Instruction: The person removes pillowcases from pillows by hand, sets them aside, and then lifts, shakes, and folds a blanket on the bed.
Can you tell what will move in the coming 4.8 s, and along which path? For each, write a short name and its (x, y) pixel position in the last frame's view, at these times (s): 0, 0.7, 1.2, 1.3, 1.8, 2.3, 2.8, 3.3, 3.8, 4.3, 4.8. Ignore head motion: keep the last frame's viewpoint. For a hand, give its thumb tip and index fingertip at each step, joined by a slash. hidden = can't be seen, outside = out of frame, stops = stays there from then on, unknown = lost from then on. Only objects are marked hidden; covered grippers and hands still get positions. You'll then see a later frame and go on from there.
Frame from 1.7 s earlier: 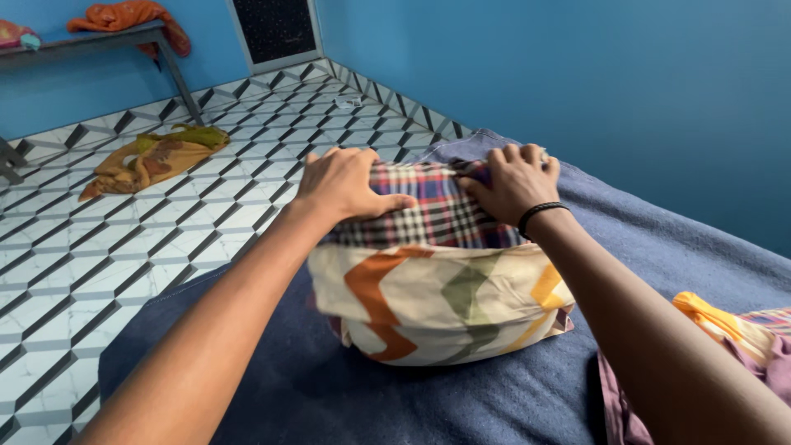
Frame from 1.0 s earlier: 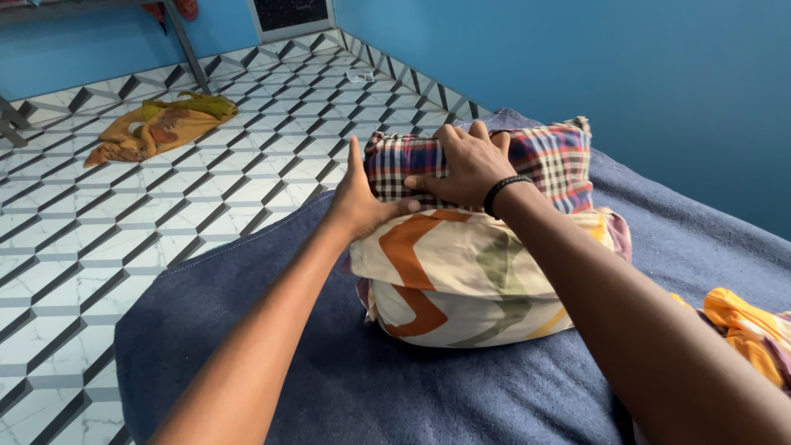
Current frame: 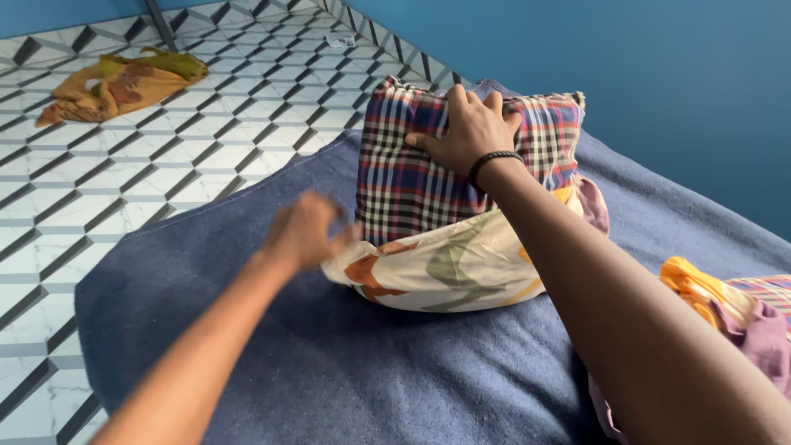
plaid pillow: (463, 192) (443, 193) (428, 175) (429, 173) (408, 191) (409, 194) (427, 183) (433, 173) (437, 183) (426, 184) (414, 179)
cream zigzag pillowcase: (457, 266) (458, 260) (446, 253) (444, 255) (429, 284) (422, 272) (428, 263) (445, 263) (437, 271) (437, 271) (416, 283)
left hand: (351, 226)/(341, 215) (427, 171)/(397, 104) (461, 161)/(420, 136) (450, 148)/(414, 130) (422, 137)/(384, 132) (405, 158)/(395, 126) (357, 211)/(339, 195) (340, 264)/(337, 253) (369, 162)/(348, 124) (426, 151)/(416, 110) (389, 112)/(365, 94)
right hand: (409, 143)/(453, 108) (445, 164)/(477, 119) (507, 169)/(534, 167) (511, 176)/(528, 175) (507, 242)/(519, 231) (402, 169)/(413, 93) (420, 156)/(460, 119) (442, 139)/(485, 102) (441, 152)/(482, 121) (477, 157)/(532, 138) (507, 241)/(524, 242)

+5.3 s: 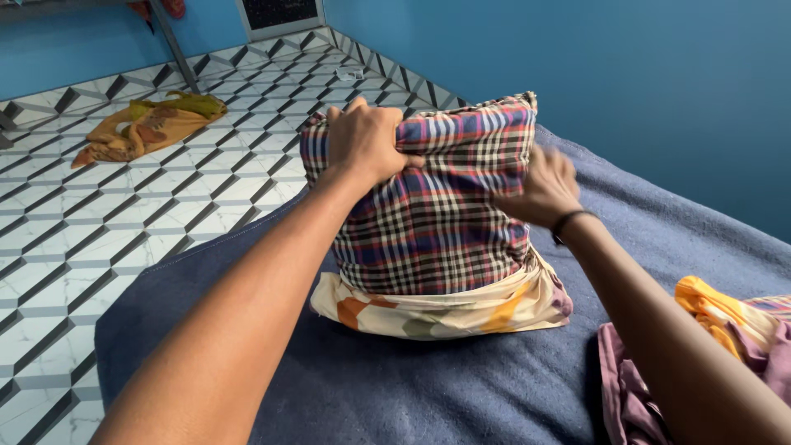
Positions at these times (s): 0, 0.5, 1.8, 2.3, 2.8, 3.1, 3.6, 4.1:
plaid pillow: (426, 210) (440, 207) (512, 182) (490, 217) (476, 152) (475, 83) (403, 247) (404, 234)
cream zigzag pillowcase: (445, 311) (445, 311) (445, 311) (445, 311) (445, 311) (445, 311) (445, 311) (499, 296)
left hand: (424, 165)/(391, 143) (349, 176)/(343, 176) (332, 192)/(334, 191) (455, 146)/(486, 119) (425, 56)/(439, 44) (397, 66)/(414, 43) (350, 310)/(353, 298) (329, 222)/(332, 212)
right hand: (487, 205)/(530, 161) (420, 186)/(450, 134) (556, 155)/(589, 120) (487, 203)/(507, 152) (532, 95)/(549, 74) (524, 91)/(526, 88) (411, 305)/(434, 302) (496, 331)/(515, 306)

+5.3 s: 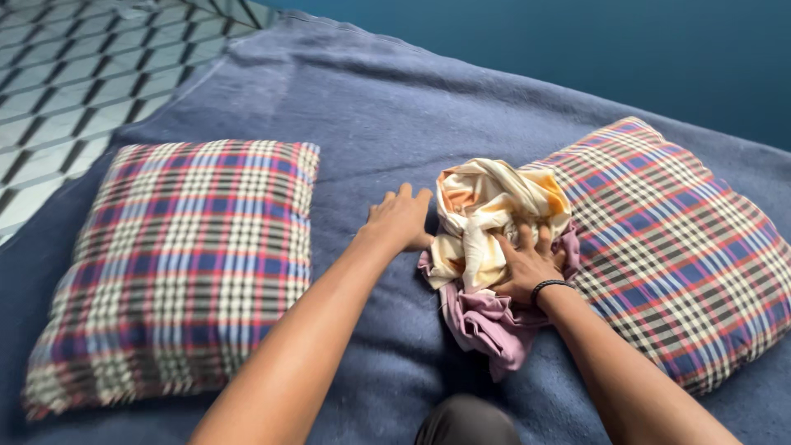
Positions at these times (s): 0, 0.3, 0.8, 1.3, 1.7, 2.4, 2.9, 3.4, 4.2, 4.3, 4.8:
plaid pillow: (661, 253) (661, 253) (661, 253) (661, 253) (661, 253) (602, 272) (599, 236) (437, 224) outside outside outside
cream zigzag pillowcase: (494, 216) (478, 205) (470, 209) (484, 207) (646, 163) (659, 196) (667, 161) (416, 59) hidden hidden hidden
purple and yellow pillowcase: (492, 315) (470, 306) (459, 324) (470, 299) (572, 257) (570, 273) (568, 265) (417, 273) outside outside outside
left hand: (432, 244)/(425, 197) (437, 248)/(452, 188) (430, 238)/(440, 218) (445, 224)/(440, 208) (570, 187)/(559, 150) (562, 203)/(537, 144) (541, 166)/(533, 163) (343, 166)/(300, 156) outside outside unknown
right hand: (494, 299)/(496, 236) (480, 290)/(492, 234) (468, 291)/(479, 242) (477, 260)/(476, 229) (617, 213)/(655, 166) (666, 276)/(747, 329) (658, 256)/(771, 294) (496, 179)/(635, 132) outside outside outside

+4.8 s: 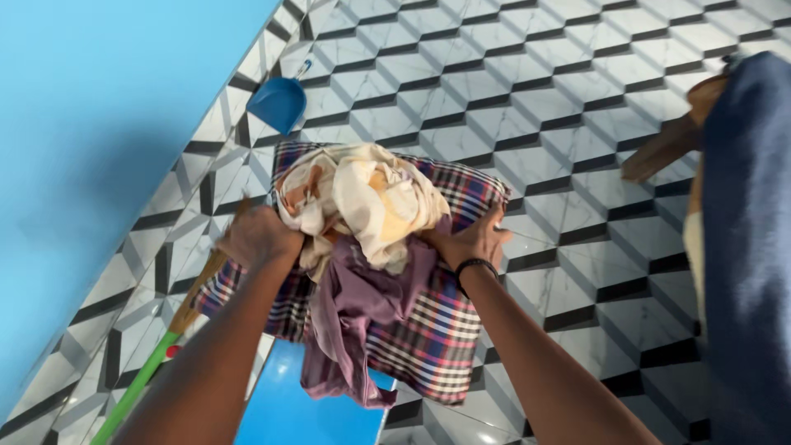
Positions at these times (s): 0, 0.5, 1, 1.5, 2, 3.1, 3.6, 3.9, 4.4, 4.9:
plaid pillow: (731, 249) (731, 249) (731, 249) (731, 249) (751, 270) (453, 137) (330, 226) (319, 226) (327, 237) (324, 194)
plaid pillow: (371, 272) (347, 287) (324, 337) stops
cream zigzag pillowcase: (361, 200) (340, 225) (323, 212) (323, 212) (323, 212) (323, 212) hidden hidden hidden hidden
purple and yellow pillowcase: (356, 309) (334, 326) hidden hidden hidden (304, 356) (304, 356) (304, 356) (304, 356) hidden
left hand: (303, 229)/(275, 226) (272, 220)/(253, 177) (480, 176)/(473, 126) (748, 179)/(737, 137) (735, 246)/(679, 185) (383, 116)/(346, 110) (245, 240)/(192, 226) (231, 235)/(183, 234) (268, 239)/(232, 187) (457, 233)/(463, 205)
right hand: (419, 230)/(512, 203) (399, 268)/(460, 230) (578, 185)/(644, 173) outside outside (515, 157)/(567, 132) (362, 258)/(416, 236) (356, 253)/(405, 234) (371, 275)/(419, 273) (494, 276)/(529, 285)

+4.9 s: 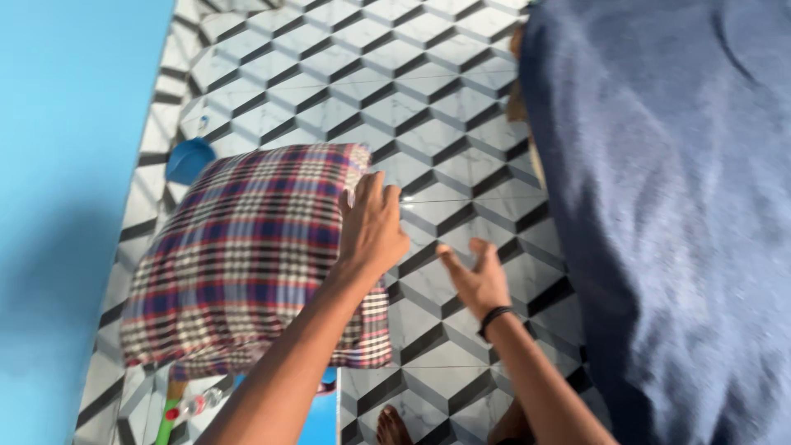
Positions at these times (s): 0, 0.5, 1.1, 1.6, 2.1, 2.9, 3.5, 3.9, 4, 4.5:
blue blanket: (680, 210) (680, 210) outside outside outside outside outside outside outside hidden
left hand: (395, 225)/(391, 199) (606, 260)/(614, 235) (694, 342)/(710, 317) (730, 364)/(777, 345) (684, 343)/(719, 330) (671, 279)/(613, 233) (669, 253)/(633, 258) (790, 211)/(730, 230) outside/(758, 224) outside
right hand: (441, 250)/(476, 245) (653, 361)/(706, 380) (725, 433)/outside (774, 439)/outside (741, 405)/(766, 423) outside outside outside outside unknown

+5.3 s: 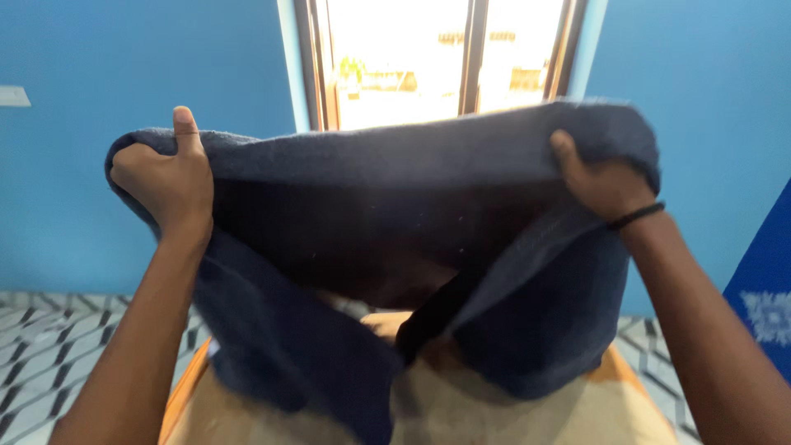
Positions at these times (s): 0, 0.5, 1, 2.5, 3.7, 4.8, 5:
blue blanket: (395, 222) (369, 189) (385, 156) (395, 253) (399, 349) (395, 336) (405, 339)
left hand: (185, 111)/(179, 172) (207, 30)/(194, 79) outside/(192, 20) (248, 127)/(243, 137) (331, 268)/(339, 263) (335, 277)/(312, 275) (310, 314)/(303, 284)
right hand: (555, 136)/(565, 126) (533, 114)/(550, 97) (534, 51)/(559, 52) (499, 206)/(545, 175) (469, 263)/(465, 278) (484, 242)/(496, 258) (493, 257)/(520, 262)

